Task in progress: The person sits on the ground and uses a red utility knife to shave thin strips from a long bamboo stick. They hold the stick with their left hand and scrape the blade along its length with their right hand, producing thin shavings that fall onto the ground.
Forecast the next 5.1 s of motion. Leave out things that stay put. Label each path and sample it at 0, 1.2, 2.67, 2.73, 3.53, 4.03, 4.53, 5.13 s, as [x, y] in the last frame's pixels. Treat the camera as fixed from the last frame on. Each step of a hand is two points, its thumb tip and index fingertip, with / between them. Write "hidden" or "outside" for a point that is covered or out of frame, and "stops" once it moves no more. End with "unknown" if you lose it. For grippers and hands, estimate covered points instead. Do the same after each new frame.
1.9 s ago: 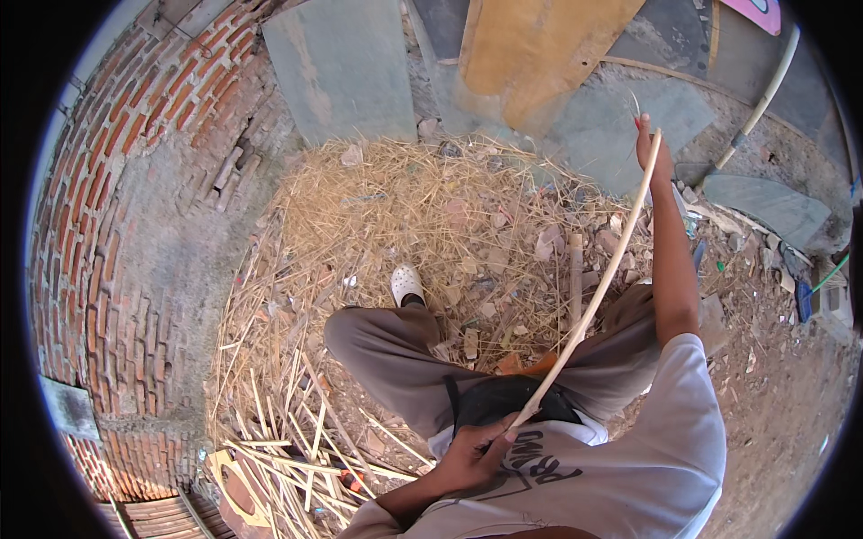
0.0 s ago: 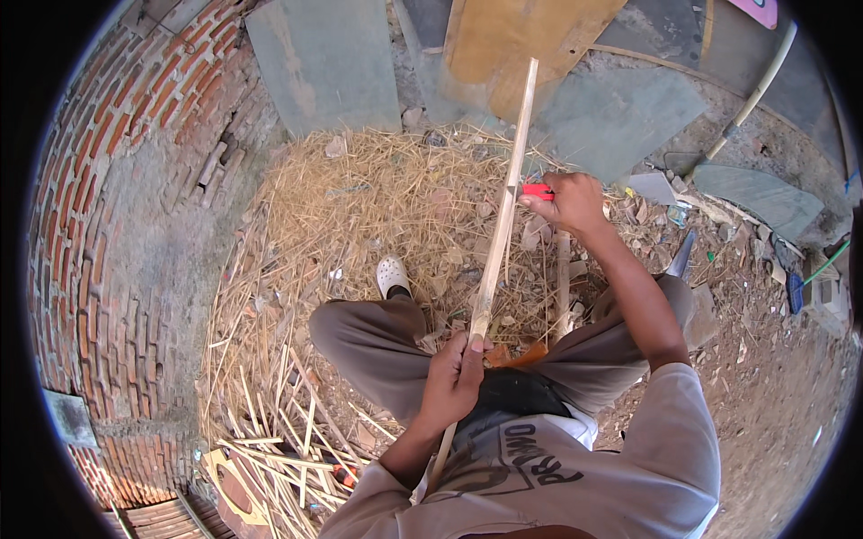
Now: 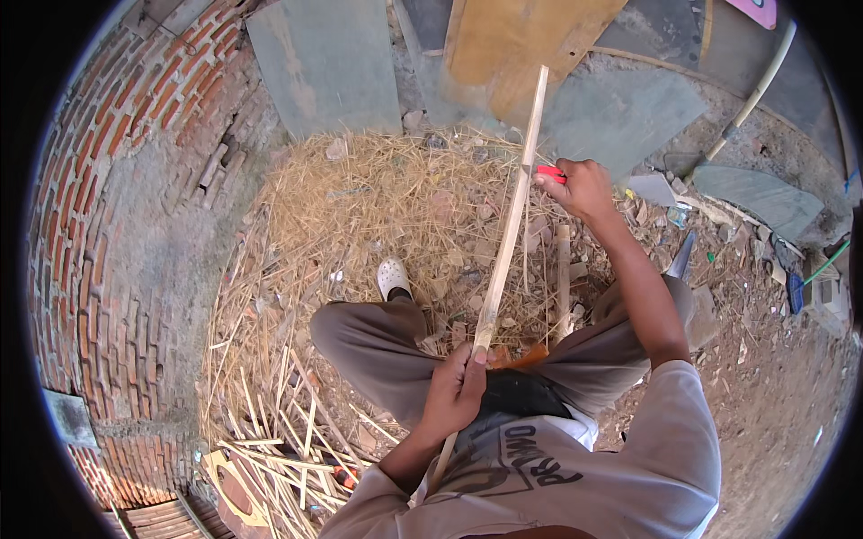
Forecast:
long bamboo stick: [498, 280] [468, 271] [495, 273] [480, 270] [495, 258] [510, 294] [469, 285] [489, 257]
red utility knife: [549, 174] [519, 271] [635, 145] [617, 148] [513, 267] [570, 165] [554, 182] [532, 208]
left hand: [479, 350]/[488, 356] [452, 318]/[471, 336] [477, 384]/[482, 409] [450, 361]/[462, 387] [468, 310]/[481, 344] [478, 363]/[480, 391] [459, 347]/[468, 366] [466, 333]/[475, 359]
right hand: [526, 192]/[559, 188] [508, 282]/[540, 264] [640, 127]/[647, 151] [613, 142]/[624, 171] [496, 292]/[533, 261] [552, 161]/[574, 179] [574, 152]/[588, 188] [512, 224]/[548, 210]

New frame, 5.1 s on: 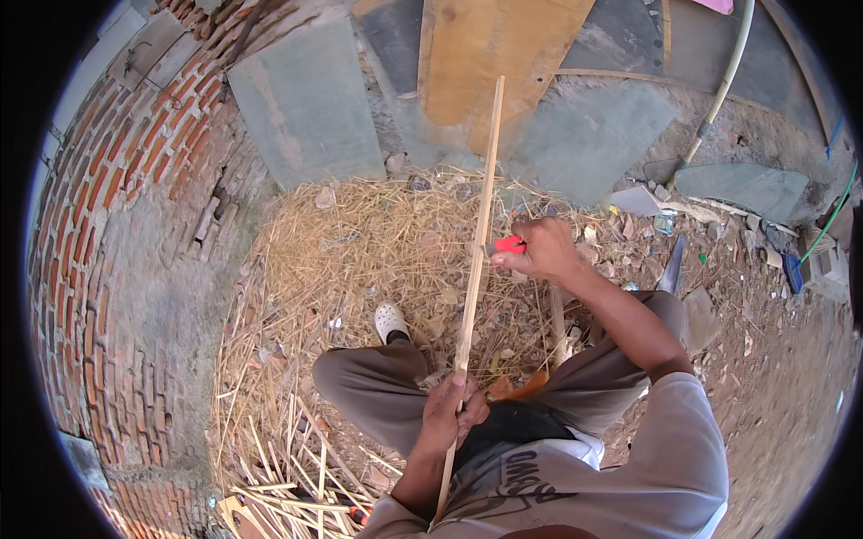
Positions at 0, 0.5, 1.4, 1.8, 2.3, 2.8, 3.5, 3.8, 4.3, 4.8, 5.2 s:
long bamboo stick: [471, 299] [518, 330] [481, 336] [470, 326] [465, 327] [465, 330] [489, 328] [499, 330] [480, 319] [464, 315] [467, 324]
red utility knife: [510, 245] [604, 136] [507, 256] [499, 257] [489, 312] [492, 282] [530, 201] [567, 133] [496, 314] [484, 316] [490, 306]
left hand: [455, 373]/[467, 396] [483, 426]/[492, 438] [473, 399]/[468, 377] [470, 405]/[461, 378] [461, 411]/[451, 382] [464, 398]/[455, 369] [474, 427]/[467, 393] [477, 434]/[472, 402] [471, 392]/[463, 369] [464, 390]/[453, 364] [466, 396]/[457, 371]
right hand: [491, 264]/[527, 245] [602, 131]/[615, 165] [488, 271]/[527, 266] [481, 273]/[520, 261] [475, 331]/[512, 310] [476, 298]/[514, 282] [506, 214]/[543, 215] [550, 129]/[578, 148] [482, 339]/[514, 310] [473, 333]/[507, 303] [478, 326]/[513, 300]

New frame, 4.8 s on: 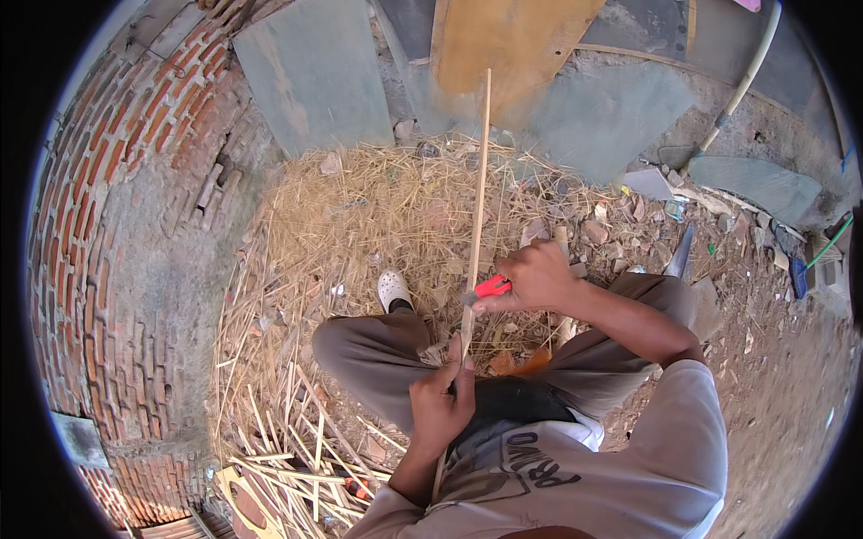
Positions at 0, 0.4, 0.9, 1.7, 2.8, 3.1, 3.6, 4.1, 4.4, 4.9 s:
long bamboo stick: [472, 286] [474, 294] [471, 301] [515, 310] [467, 281] [470, 288] [523, 311] [460, 287] [468, 288] [497, 296]
red utility knife: [492, 287] [499, 277] [497, 276] [580, 118] [485, 286] [495, 239] [575, 115] [525, 234] [494, 267] [540, 167]
left hand: [468, 364]/[458, 336] [470, 371]/[461, 343] [465, 370]/[461, 343] [485, 410]/[482, 379] [461, 355]/[471, 340] [465, 354]/[480, 350] [489, 413]/[501, 394] [445, 366]/[462, 347] [463, 365]/[465, 339] [485, 389]/[486, 359]
right hand: [480, 305]/[516, 275] [485, 297]/[523, 272] [485, 303]/[523, 272] [560, 114]/[588, 133] [472, 308]/[506, 280] [481, 258]/[520, 237] [566, 113]/[581, 134] [505, 252]/[536, 236] [479, 296]/[515, 259] [519, 173]/[551, 176]

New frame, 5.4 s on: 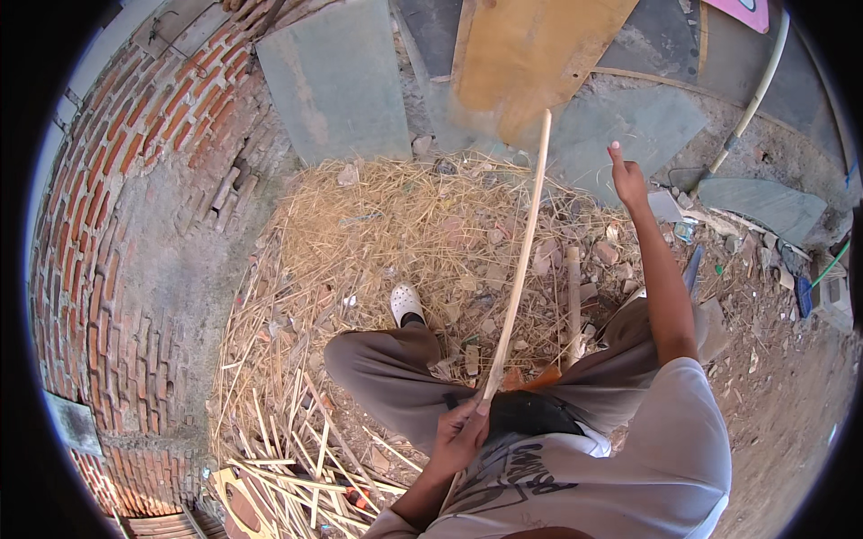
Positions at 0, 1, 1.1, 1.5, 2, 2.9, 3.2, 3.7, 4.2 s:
long bamboo stick: [511, 313] [509, 309] [513, 313] [540, 321] [476, 291] [518, 296] [506, 298] [521, 307] [547, 320]
red utility knife: [553, 197] [545, 213] [550, 199] [599, 144] [553, 212] [554, 221] [529, 287] [552, 241] hidden
left hand: [484, 407]/[493, 384] [497, 393]/[495, 365] [499, 400]/[496, 370] [503, 430]/[506, 402] [458, 367]/[477, 350] [505, 362]/[500, 334] [496, 367]/[491, 337] [505, 386]/[502, 354] [507, 420]/[520, 405]
right hand: [613, 143]/[613, 177] [525, 224]/[559, 221] [532, 205]/[564, 208] [588, 133]/[608, 158] [536, 216]/[576, 217] [532, 240]/[563, 239] [513, 310]/[548, 285] [535, 258]/[565, 238] [615, 142]/[624, 176]

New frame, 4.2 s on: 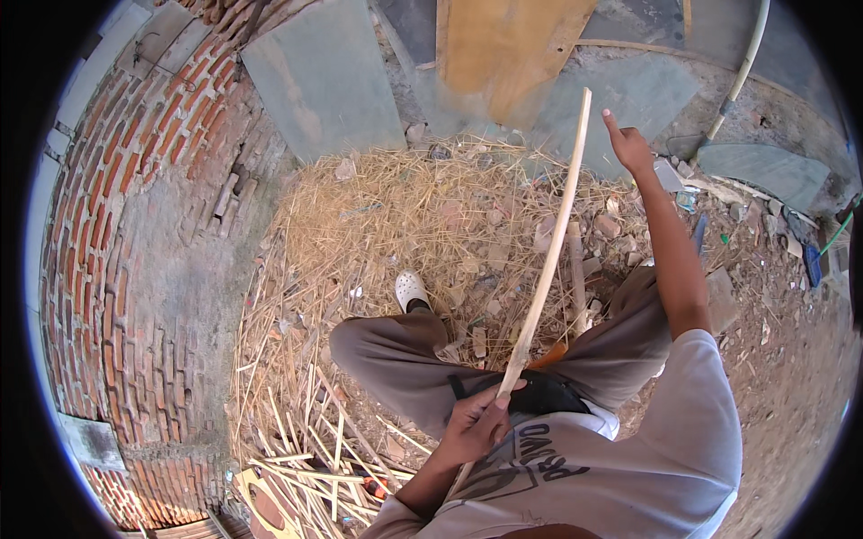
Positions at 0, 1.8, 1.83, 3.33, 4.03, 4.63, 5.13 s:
long bamboo stick: [541, 296] [489, 262] [489, 261] [484, 276] [487, 277] [484, 285] [497, 288]
red utility knife: hidden [515, 256] [517, 241] [509, 283] [521, 234] [513, 255] [534, 203]
left hand: [504, 400]/[519, 385] [469, 313]/[486, 344] [471, 315]/[488, 347] [460, 344]/[477, 375] [470, 344]/[485, 373] [466, 349]/[480, 376] [477, 364]/[487, 390]
right hand: [604, 113]/[617, 147] [503, 264]/[536, 244] [506, 250]/[540, 234] [498, 302]/[533, 269] [508, 239]/[546, 223] [497, 279]/[532, 254] [512, 225]/[547, 215]

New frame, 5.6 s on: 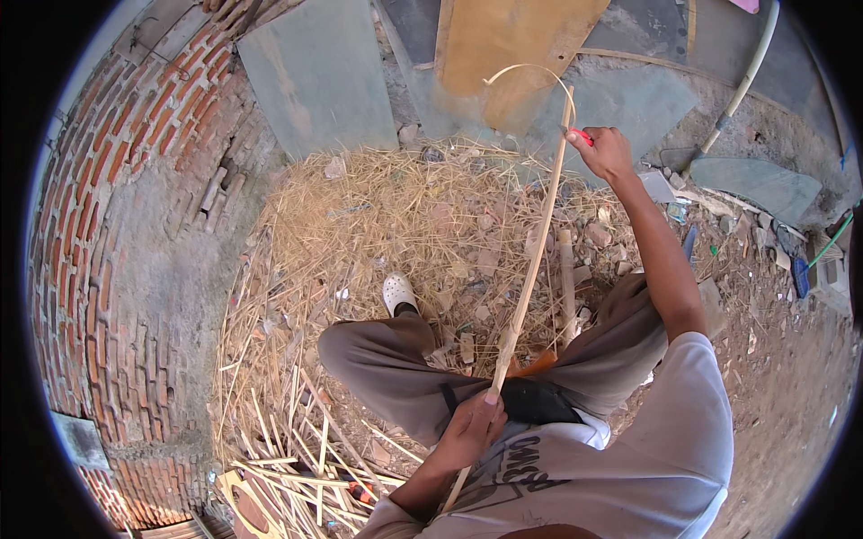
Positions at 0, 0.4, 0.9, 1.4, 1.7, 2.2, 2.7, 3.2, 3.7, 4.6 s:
long bamboo stick: [523, 303] [537, 305] [478, 284] [477, 283] [508, 299] [540, 312] [508, 268] [510, 231] [498, 260] [478, 282]
red utility knife: [581, 137] [558, 182] [516, 255] [514, 238] [565, 157] [638, 122] [549, 185] [560, 163] [530, 203] [508, 257]
left hand: [489, 390]/[494, 418] [490, 403]/[495, 426] [462, 352]/[476, 380] [464, 350]/[475, 373] [486, 374]/[491, 397] [503, 410]/[504, 427] [495, 312]/[494, 330] [507, 244]/[513, 255] [476, 291]/[504, 299] [471, 307]/[487, 329]
right hand: [560, 136]/[585, 151] [624, 105]/[631, 141] [495, 287]/[532, 259] [497, 258]/[536, 236] [543, 157]/[569, 173] [646, 110]/[633, 141] [521, 181]/[527, 205] [538, 155]/[538, 175] [506, 211]/[514, 231] [494, 281]/[532, 253]

